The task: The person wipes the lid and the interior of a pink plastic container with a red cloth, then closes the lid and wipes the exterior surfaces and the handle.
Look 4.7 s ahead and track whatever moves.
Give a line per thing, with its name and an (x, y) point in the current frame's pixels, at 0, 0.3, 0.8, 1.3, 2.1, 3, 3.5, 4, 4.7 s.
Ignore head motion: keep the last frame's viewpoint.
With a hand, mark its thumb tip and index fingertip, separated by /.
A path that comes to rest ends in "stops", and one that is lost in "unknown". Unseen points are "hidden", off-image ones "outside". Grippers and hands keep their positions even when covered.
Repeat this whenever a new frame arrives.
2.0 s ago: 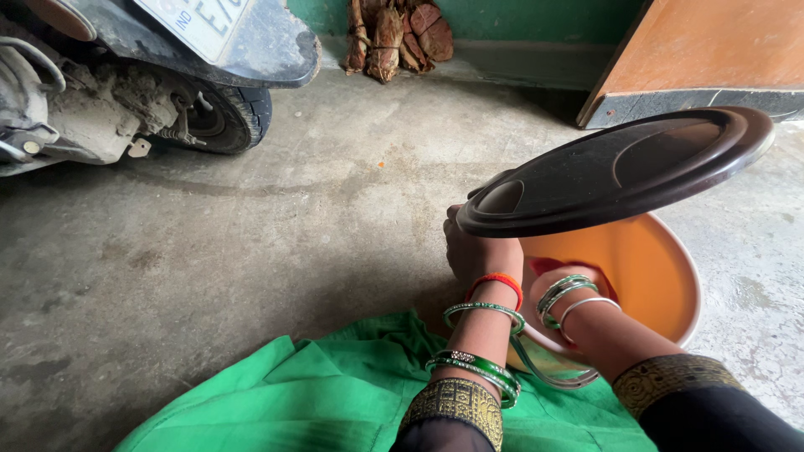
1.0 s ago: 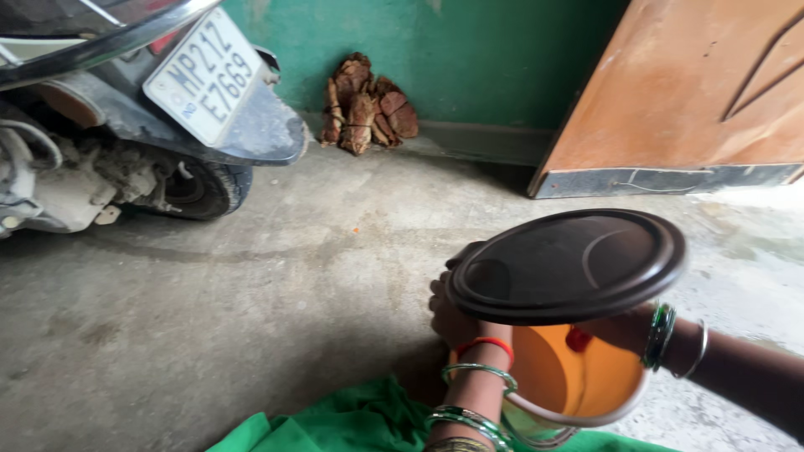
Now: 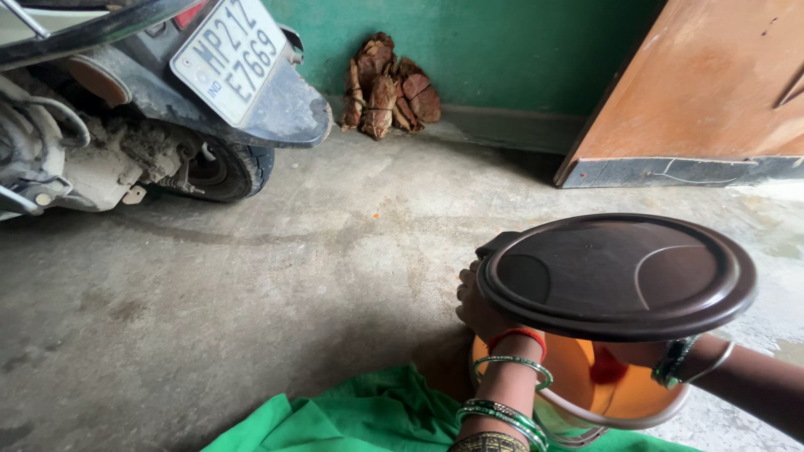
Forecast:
pink pedal bin with brown hinged lid: (590, 349) (591, 348) (592, 348) (591, 342) (595, 344) (602, 343) (595, 340) stops
red cloth: (608, 367) (604, 379) (598, 399) (557, 359) (573, 393) (549, 385) hidden hidden (541, 284)
left hand: (527, 267)/(494, 268) (526, 267)/(493, 266) (528, 266)/(496, 266) (523, 266)/(493, 265) (524, 268)/(496, 266) (522, 262)/(496, 263) (516, 254)/(493, 263) (491, 221)/(496, 256) (484, 222)/(491, 264)
right hand: (591, 354)/(589, 355) (593, 317)/(582, 316) (590, 395)/(577, 400) (530, 328)/(517, 322) (541, 361)/(531, 358) (539, 368)/(531, 363) (523, 339)/(518, 333) (544, 342)/(542, 335) (575, 260)/(574, 253)

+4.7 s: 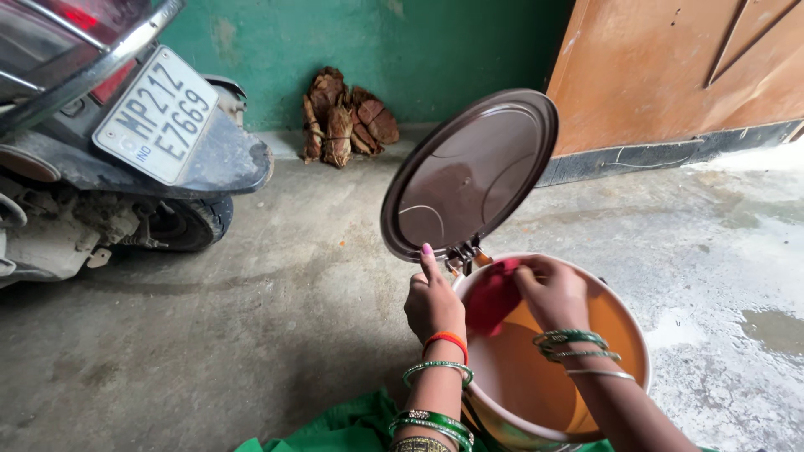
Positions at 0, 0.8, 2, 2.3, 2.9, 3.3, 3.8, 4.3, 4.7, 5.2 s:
red cloth: (494, 295) (485, 295) (502, 291) (517, 268) (528, 255) (499, 300) (485, 291) (496, 293) stops
left hand: (425, 246)/(443, 283) (436, 245)/(446, 279) (431, 244)/(458, 268) (430, 244)/(464, 277) stops
right hand: (521, 268)/(521, 261) (496, 286)/(490, 263) (529, 280)/(517, 283) (531, 284)/(534, 252) (539, 273)/(535, 243) (512, 300)/(485, 253) (489, 290)/(472, 269) (501, 300)/(499, 250) (500, 282)/(498, 247) (505, 287)/(497, 245)

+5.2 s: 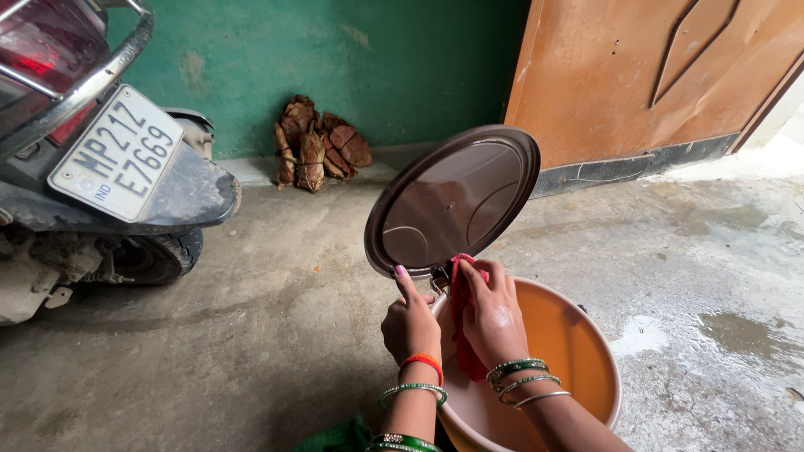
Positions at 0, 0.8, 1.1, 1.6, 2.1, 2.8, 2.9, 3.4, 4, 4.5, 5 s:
red cloth: (464, 314) (461, 322) (469, 313) (466, 314) (468, 263) (455, 272) (449, 274) (540, 274) (507, 292) (468, 390) (451, 342)
left hand: (399, 267)/(435, 301) (399, 267)/(435, 303) (401, 266)/(436, 302) (400, 267)/(434, 301) (405, 269)/(413, 280) (409, 269)/(419, 283) (409, 269)/(420, 287) (405, 270)/(427, 287) (406, 269)/(429, 288) (407, 268)/(429, 289) (407, 266)/(421, 291)
right hand: (473, 304)/(463, 264) (469, 312)/(448, 265) (479, 299)/(478, 252) (475, 292)/(472, 268) (473, 286)/(483, 239) (469, 316)/(454, 262) (465, 318)/(442, 273) (543, 287)/(546, 267) (508, 303)/(514, 279) (456, 367)/(441, 349) (446, 325)/(444, 299)

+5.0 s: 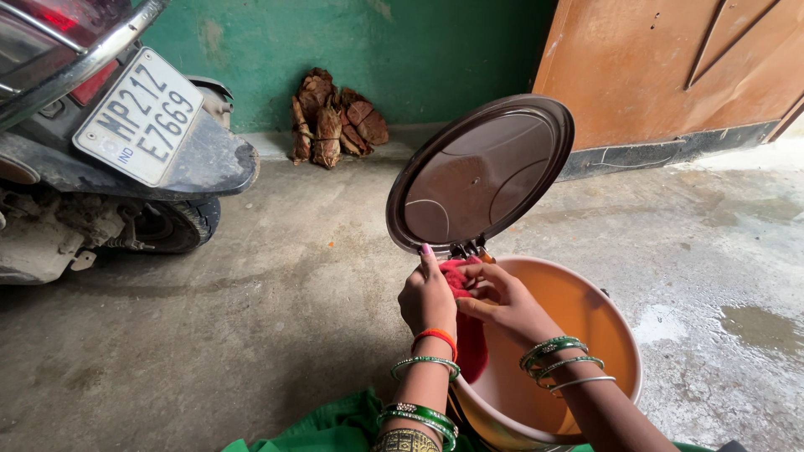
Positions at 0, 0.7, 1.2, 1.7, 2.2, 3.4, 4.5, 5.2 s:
pink pedal bin with brown hinged lid: (540, 347) (535, 346) (530, 346) (539, 344) (534, 347) (527, 359) (525, 363) (509, 359)
red cloth: (466, 320) (483, 365) (538, 421) (634, 303) (648, 343) (576, 315) (501, 280) (580, 303)
left hand: (425, 242)/(437, 269) (423, 243)/(444, 264) (421, 243)/(432, 258) (436, 258)/(433, 265) (427, 256)/(424, 229) (443, 343)/(449, 361) (444, 378)/(455, 378) (446, 375)/(453, 398)
right hand: (462, 303)/(461, 277) (476, 338)/(461, 327) (575, 446)/(528, 423) (635, 325)/(636, 303) (672, 324)/(658, 321) (585, 343)/(588, 315) (499, 308)/(497, 279) (572, 337)/(589, 303)

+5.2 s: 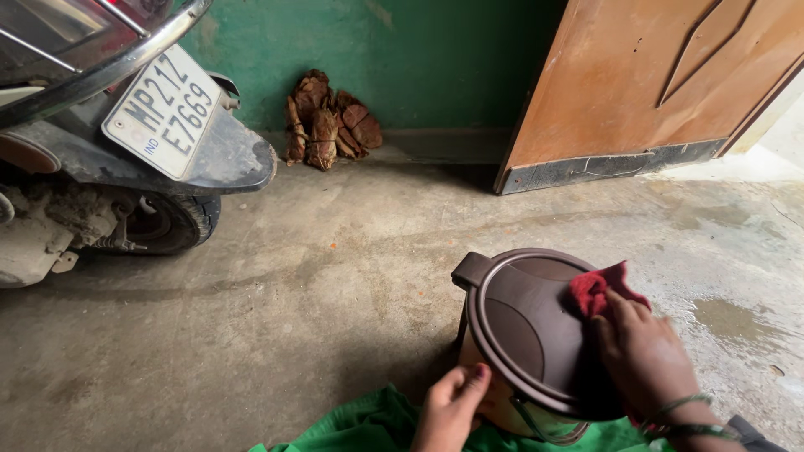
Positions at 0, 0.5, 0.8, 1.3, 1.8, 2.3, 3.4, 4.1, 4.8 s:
pink pedal bin with brown hinged lid: (543, 345) (555, 347) (549, 346) (535, 333) (543, 332) (534, 331) (528, 328) (468, 311) (419, 290)
red cloth: (603, 291) (564, 279) (540, 308) (582, 318) (510, 353) (606, 360) (705, 390) (618, 380) (485, 341)
left hand: (486, 363)/(489, 387) (522, 392)/(504, 401) (535, 414)/(527, 406) (460, 358)/(467, 352) (462, 361)/(444, 313) (457, 364)/(441, 308) (483, 386)/(492, 341) (464, 377)/(466, 314) (437, 359)/(427, 293)
right hand: (599, 322)/(610, 292) (575, 317)/(549, 283) (567, 355)/(537, 318) (610, 396)/(573, 335) (557, 416)/(526, 386) (620, 408)/(622, 362) (758, 385)/(734, 348) (639, 361)/(604, 350) (497, 366)/(477, 329)

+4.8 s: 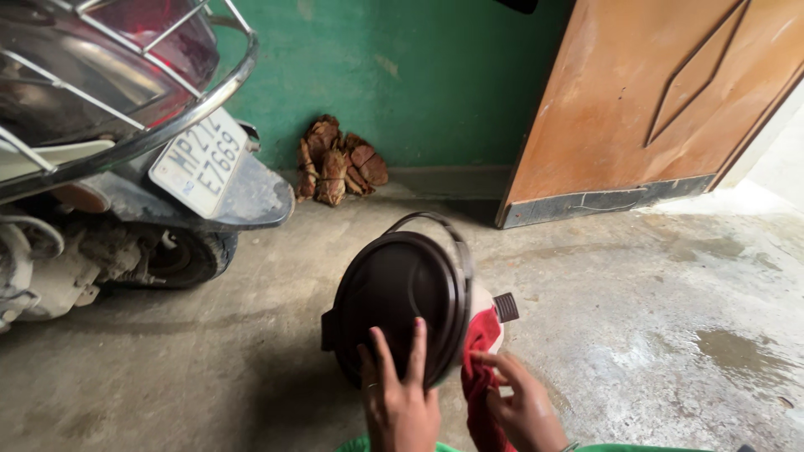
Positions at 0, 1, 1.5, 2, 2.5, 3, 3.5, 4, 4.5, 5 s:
pink pedal bin with brown hinged lid: (417, 316) (480, 387) (490, 386) (490, 392) (489, 394) (487, 394) (484, 394) (486, 396) (483, 394) (483, 406)
red cloth: (481, 367) (472, 303) (446, 331) (473, 293) (444, 342) (466, 387) (490, 352) (434, 386) (515, 400) (568, 383)
left hand: (434, 384)/(424, 320) (422, 364)/(416, 336) (409, 371)/(410, 334) (423, 364)/(421, 334) (413, 358)/(411, 327) (417, 354)/(417, 353) (419, 354)/(419, 332) (410, 347)/(414, 331) (415, 350)/(420, 334) (425, 358)/(412, 344)
right hand: (493, 391)/(474, 355) (469, 332)/(464, 296) (462, 377)/(430, 349) (481, 308)/(482, 289) (449, 407)/(430, 360) (497, 451)/(469, 427) (506, 404)/(482, 361) outside/(415, 420) outside/(508, 427) (552, 445)/(553, 386)

